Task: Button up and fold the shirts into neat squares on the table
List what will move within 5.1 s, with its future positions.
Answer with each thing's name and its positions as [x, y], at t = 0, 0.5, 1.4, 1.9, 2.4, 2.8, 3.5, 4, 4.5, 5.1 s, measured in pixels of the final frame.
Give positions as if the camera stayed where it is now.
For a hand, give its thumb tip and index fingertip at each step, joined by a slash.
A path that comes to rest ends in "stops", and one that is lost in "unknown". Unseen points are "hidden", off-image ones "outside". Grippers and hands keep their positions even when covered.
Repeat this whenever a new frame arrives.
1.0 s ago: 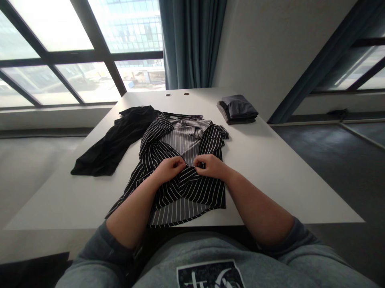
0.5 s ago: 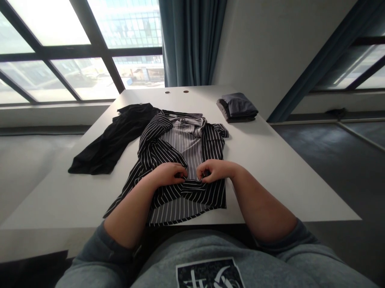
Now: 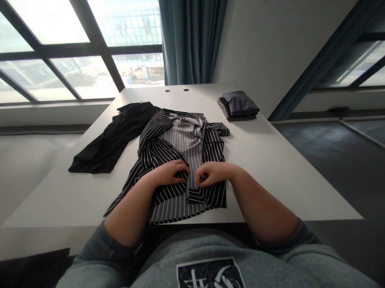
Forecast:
left hand: [182, 181]/[190, 174] [175, 173]/[184, 172] [185, 184]/[188, 176] [187, 179]/[193, 170] [189, 174]/[188, 174] [190, 168]/[189, 170] [191, 169]/[189, 170] [187, 165]/[185, 167] [189, 165]/[186, 164] [189, 166]/[187, 165]
right hand: [201, 187]/[198, 187] [199, 180]/[196, 181] [201, 178]/[199, 177] [213, 184]/[211, 182] [196, 174]/[194, 175] [191, 170]/[190, 171] [191, 168]/[190, 167] [191, 165]/[190, 165] [192, 165]/[190, 164] [193, 166]/[191, 167]

